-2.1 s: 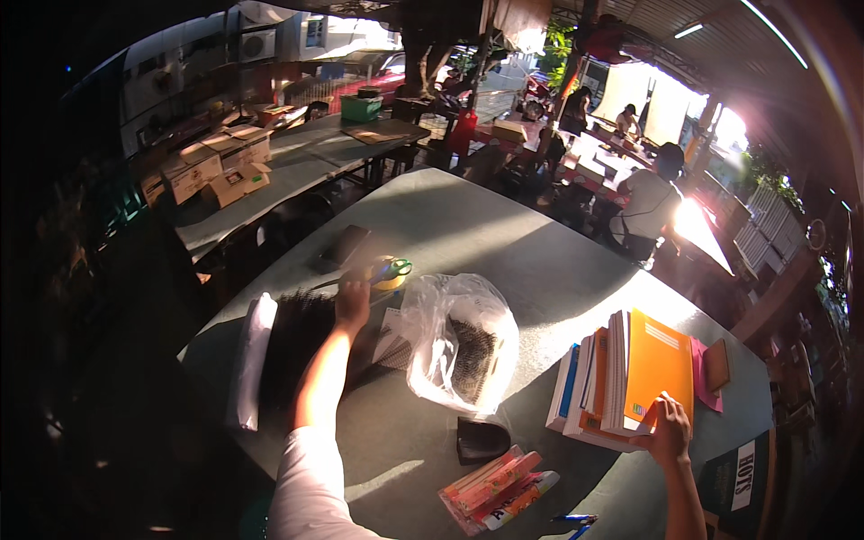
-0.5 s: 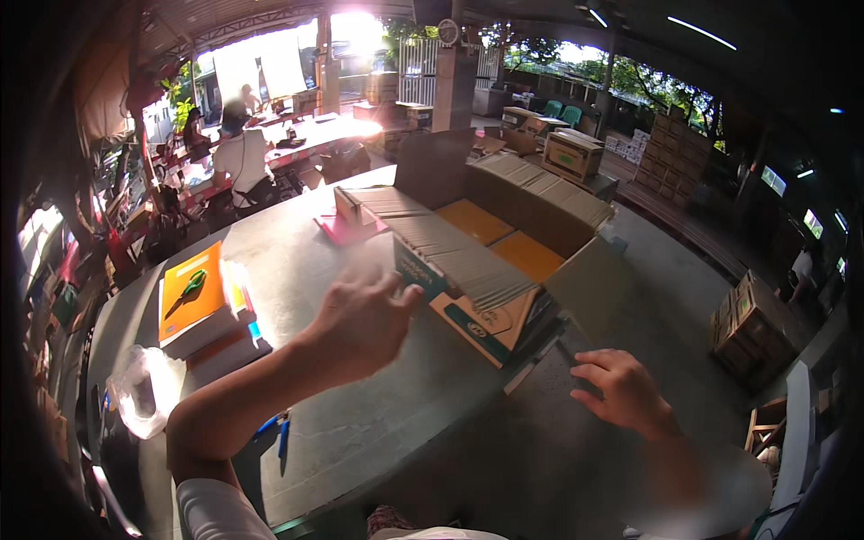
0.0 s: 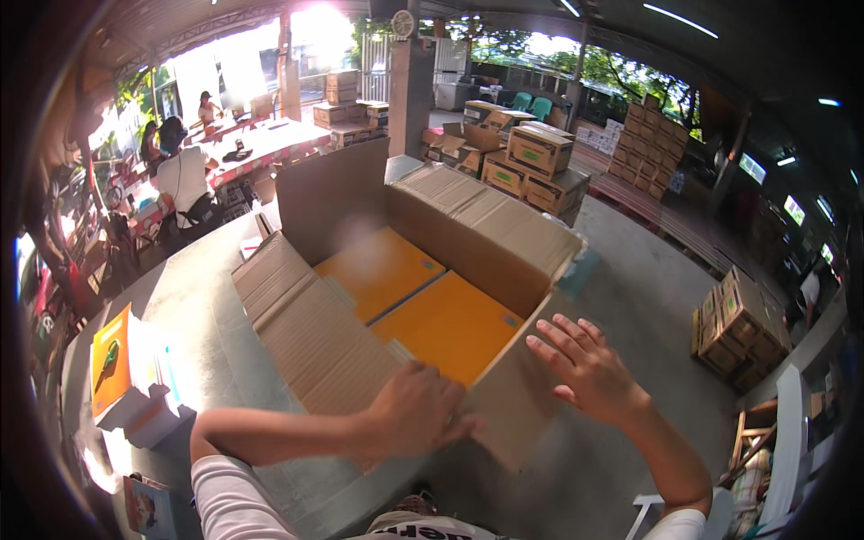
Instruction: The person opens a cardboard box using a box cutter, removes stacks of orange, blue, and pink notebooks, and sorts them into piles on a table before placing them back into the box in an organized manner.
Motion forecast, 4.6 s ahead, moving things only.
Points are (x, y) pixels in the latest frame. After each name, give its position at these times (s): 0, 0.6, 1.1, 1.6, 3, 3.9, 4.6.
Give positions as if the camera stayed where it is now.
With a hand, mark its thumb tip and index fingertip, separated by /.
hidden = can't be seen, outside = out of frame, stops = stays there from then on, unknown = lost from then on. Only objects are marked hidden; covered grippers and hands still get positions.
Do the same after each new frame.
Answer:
open cardboard box: (412, 300) (385, 301) (378, 304) (375, 302) (330, 304) stops
stack of orange notebooks: (445, 328) (445, 328) (435, 344) (431, 340) (455, 271) (377, 264) (61, 359)
left hand: (472, 424)/(443, 401) (458, 425)/(450, 411) (462, 422)/(450, 409) (454, 420)/(458, 399) (411, 271)/(438, 306) (337, 301)/(352, 295) (45, 345)/(61, 333)
right hand: (550, 389)/(533, 349) (469, 371)/(447, 356) (459, 388)/(415, 398) (444, 400)/(413, 393) (412, 252)/(417, 265) (458, 204)/(433, 225) (128, 272)/(119, 291)

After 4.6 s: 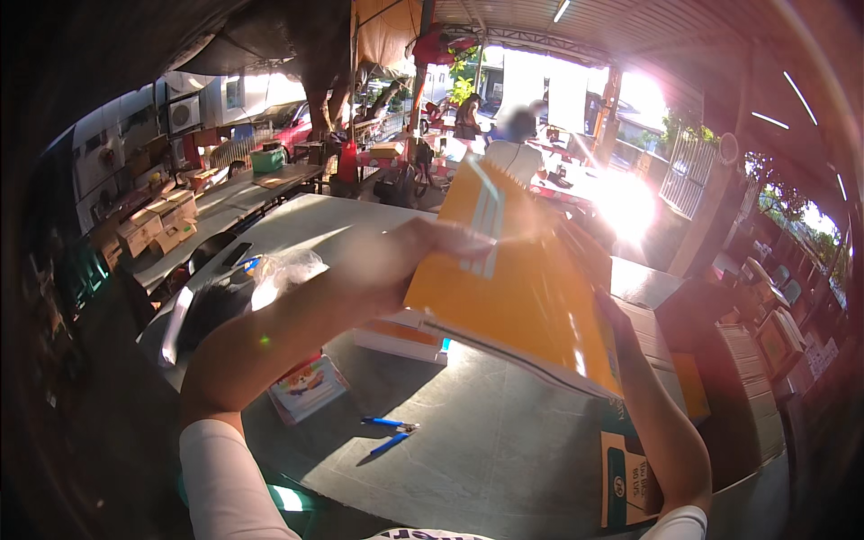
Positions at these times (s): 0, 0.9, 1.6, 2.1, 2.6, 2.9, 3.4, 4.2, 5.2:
green-handled scissors: hidden (300, 191) (414, 243) stops
stack of orange notebooks: (520, 281) (421, 234) (429, 256) stops
thick stack of orange notebooks: (689, 385) (689, 385) (689, 385) (689, 385) (689, 385) (664, 383) (663, 384) (664, 384) (686, 381)
left hand: (479, 238)/(490, 242) (300, 209)/(297, 212) (517, 378)/(525, 376) (730, 537)/(746, 515) (686, 424)/(700, 407) (646, 430)/(683, 401) (650, 425)/(686, 402) (658, 424)/(689, 408) (699, 372)/(711, 341)
right hand: (620, 277)/(573, 270) (479, 242)/(466, 244) (647, 256)/(641, 274) (712, 424)/(706, 428) (694, 464)/(696, 471) (689, 478)/(687, 488) (686, 462)/(682, 466) (666, 467)/(662, 471) (677, 388)/(655, 388)

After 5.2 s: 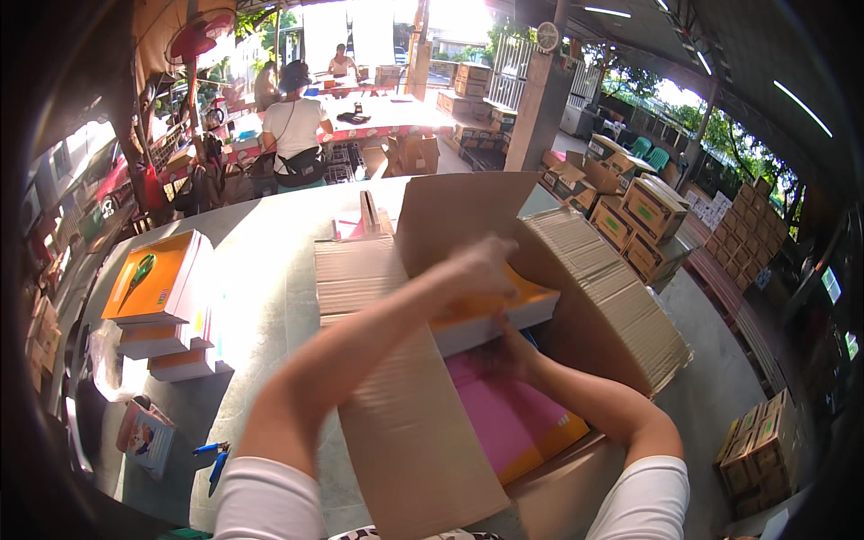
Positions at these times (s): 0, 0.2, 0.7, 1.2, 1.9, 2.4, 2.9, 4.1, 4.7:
green-handled scissors: (139, 274) (139, 274) (139, 274) (151, 267) (68, 354) (102, 269) (82, 269) (127, 251) (127, 251)
thick stack of orange notebooks: (493, 305) (478, 300) (504, 291) (490, 136) (127, 239) (165, 265) (142, 261) (136, 269) (136, 269)
left hand: (501, 292)/(511, 245) (348, 253)/(347, 207) (150, 314)/(149, 299) (144, 277)/(138, 278) (69, 363)/(70, 368) (99, 286)/(105, 293) (86, 275)/(92, 283) (156, 242)/(158, 231) (494, 381)/(494, 359)
right hand: (486, 315)/(463, 319) (488, 309)/(463, 310) (514, 273)/(496, 276) (689, 142)/(635, 119) (150, 217)/(145, 220) (184, 239)/(185, 240) (190, 227)/(180, 232) (484, 369)/(498, 311) (591, 449)/(620, 421)

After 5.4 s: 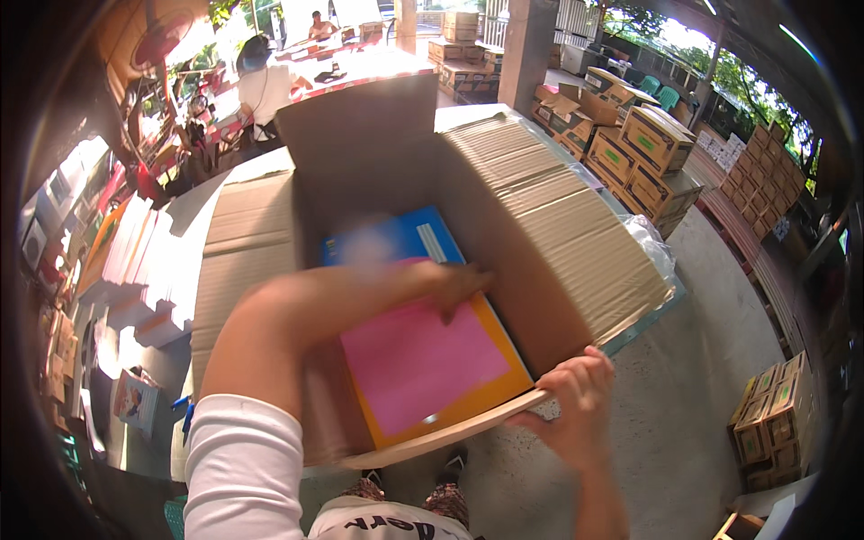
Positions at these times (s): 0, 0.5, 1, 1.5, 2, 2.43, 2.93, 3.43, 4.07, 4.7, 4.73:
open cardboard box: (412, 283) (438, 261) stops
creased pink paper sheet: (423, 362) (265, 94) (191, 283) (215, 257) (205, 244) (209, 243) (208, 173) (288, 182) (269, 190) stops
brown wooden block: (326, 166) (326, 166) (326, 166) (326, 166) (324, 165) (345, 166) (303, 120) (314, 135) (299, 161) stops
left hand: (446, 325)/(478, 299) (216, 93)/(222, 85) (248, 289)/(250, 287) (260, 289)/(258, 285) (255, 309)/(244, 301) (256, 313)/(258, 309) (258, 194)/(260, 178) (314, 219)/(315, 208) (309, 232)/(297, 220) (167, 395)/(150, 365) (172, 434)/(154, 410)
right hand: (512, 416)/(545, 388) outside/(396, 521) (280, 321)/(286, 324) (298, 272)/(302, 272) (338, 181)/(355, 164) (352, 180)/(369, 180) (322, 139)/(334, 140) (329, 159)/(344, 164) (323, 211)/(341, 207) (348, 465)/(355, 449) (371, 484)/(381, 465)

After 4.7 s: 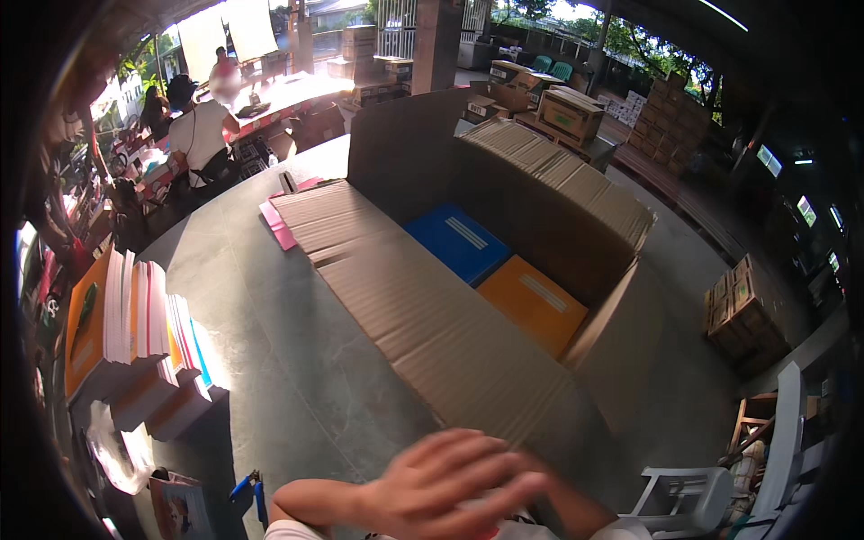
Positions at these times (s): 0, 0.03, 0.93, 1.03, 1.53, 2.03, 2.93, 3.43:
open cardboard box: (479, 270) (479, 270) (500, 264) (493, 264) (465, 270) (460, 272) stops
stack of orange spiral notebooks: (533, 302) (533, 302) (533, 302) (524, 316) (511, 325) (515, 321) (521, 310) (519, 311)
left hand: (406, 435)/(399, 400) (453, 468)/(462, 438) (577, 392)/(555, 390) (576, 393)/(555, 394) (571, 393)/(566, 386) (572, 395)/(564, 385) (609, 388)/(609, 371) (577, 439)/(548, 430)
right hand: (465, 457)/(462, 441) (492, 463)/(488, 444) (534, 353)/(506, 342) (520, 365)/(480, 375) (525, 364)/(484, 389) (527, 360)/(492, 377) (537, 340)/(501, 358) (536, 340)/(497, 361)

